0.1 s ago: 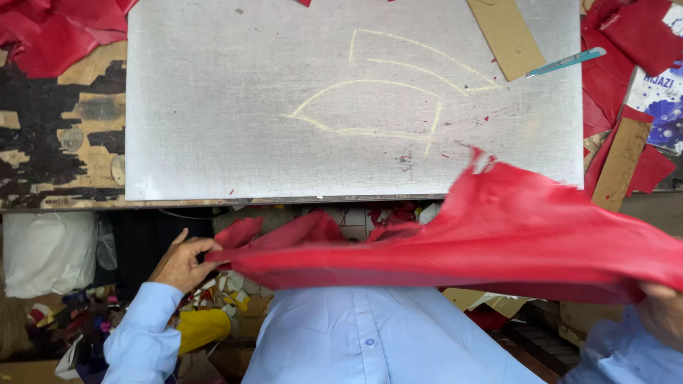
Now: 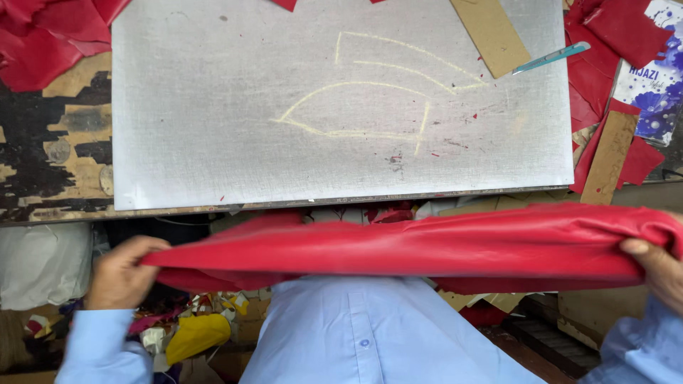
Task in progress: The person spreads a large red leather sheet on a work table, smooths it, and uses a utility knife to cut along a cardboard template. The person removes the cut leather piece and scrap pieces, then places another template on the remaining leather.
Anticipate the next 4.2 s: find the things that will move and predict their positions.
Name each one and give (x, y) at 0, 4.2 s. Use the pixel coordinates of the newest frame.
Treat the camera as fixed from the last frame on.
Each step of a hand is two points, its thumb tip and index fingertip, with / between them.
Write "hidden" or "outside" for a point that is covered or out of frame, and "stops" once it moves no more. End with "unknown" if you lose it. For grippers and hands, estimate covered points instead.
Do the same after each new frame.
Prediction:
tan cardboard template: (492, 35) outside

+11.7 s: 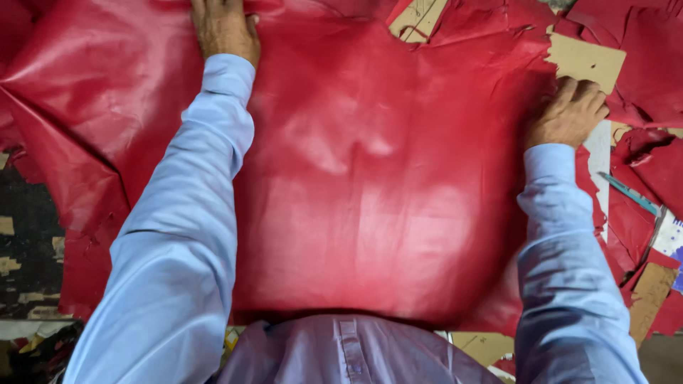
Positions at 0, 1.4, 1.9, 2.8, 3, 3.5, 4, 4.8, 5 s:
large red leather sheet: (341, 165) (335, 141) stops
cut red leather panel: hidden hidden hidden hidden (440, 141) (467, 186) (552, 185) (408, 243) (406, 239)
right hand: (543, 94)/(561, 83) (285, 261)/(291, 196) (462, 93)/(497, 63) unknown

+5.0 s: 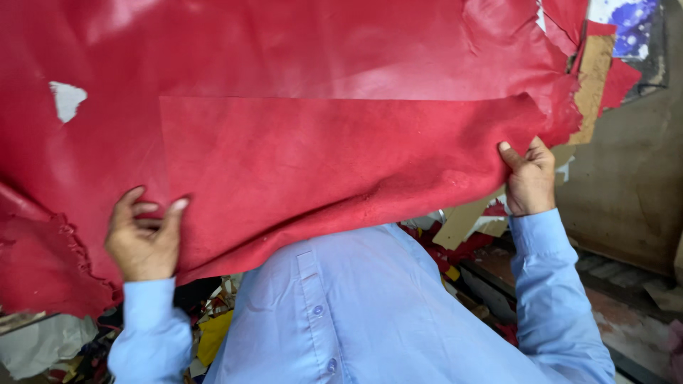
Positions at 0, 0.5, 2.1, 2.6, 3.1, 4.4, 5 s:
cut red leather panel: (331, 171) (317, 137) hidden (267, 111) (217, 131) (263, 99) (271, 103)
left hand: (180, 202)/(145, 188) (149, 202)/(142, 207) unknown
right hand: (505, 144)/(505, 131) (475, 63)/(497, 32) unknown

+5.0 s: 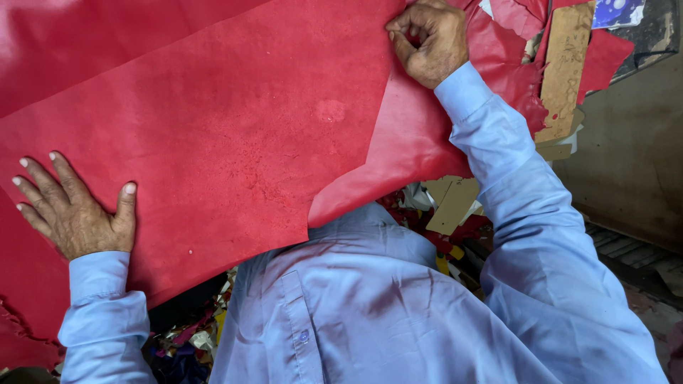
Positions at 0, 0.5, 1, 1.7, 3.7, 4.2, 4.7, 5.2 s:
large red leather sheet: (128, 27) (128, 27) (128, 27) (128, 27) (128, 27) (128, 27) (128, 27) (94, 247)
cut red leather panel: (213, 144) (211, 145) (202, 168) (202, 168) (233, 146) (216, 166) (208, 164) (208, 164)
left hand: (138, 182)/(52, 154) (138, 181)/(50, 152) (254, 237)/(230, 205) (198, 206)/(179, 193) (43, 158)/(20, 155) (41, 156)/(25, 156) (93, 322)/(63, 350) (188, 267)/(180, 251)

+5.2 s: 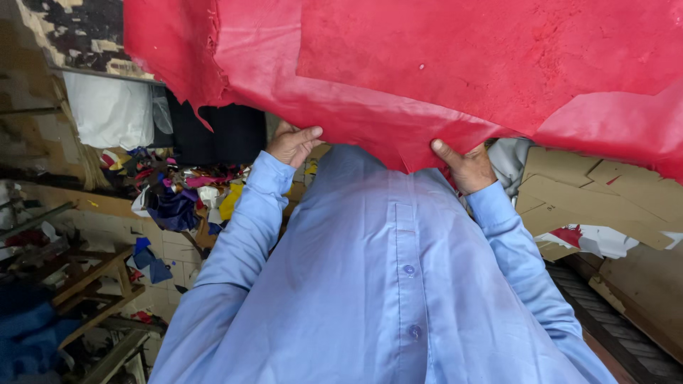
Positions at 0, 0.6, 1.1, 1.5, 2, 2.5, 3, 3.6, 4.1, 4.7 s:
large red leather sheet: (261, 48) (271, 26) outside stops
cut red leather panel: (480, 43) (480, 43) outside (249, 54) (327, 5) outside outside (557, 3) (563, 2) (547, 3)
left hand: (315, 129)/(317, 110) (327, 147)/(321, 124) (297, 178)/(309, 170) (184, 68)/(265, 42) outside outside (295, 0)/outside (297, 35)/(288, 6) (304, 27)/outside (294, 2)/outside
right hand: (438, 148)/(443, 128) (441, 186)/(457, 192) (336, 62)/(335, 16) (293, 215)/(261, 225) outside/(659, 155) (616, 101)/outside outside outside outside outside

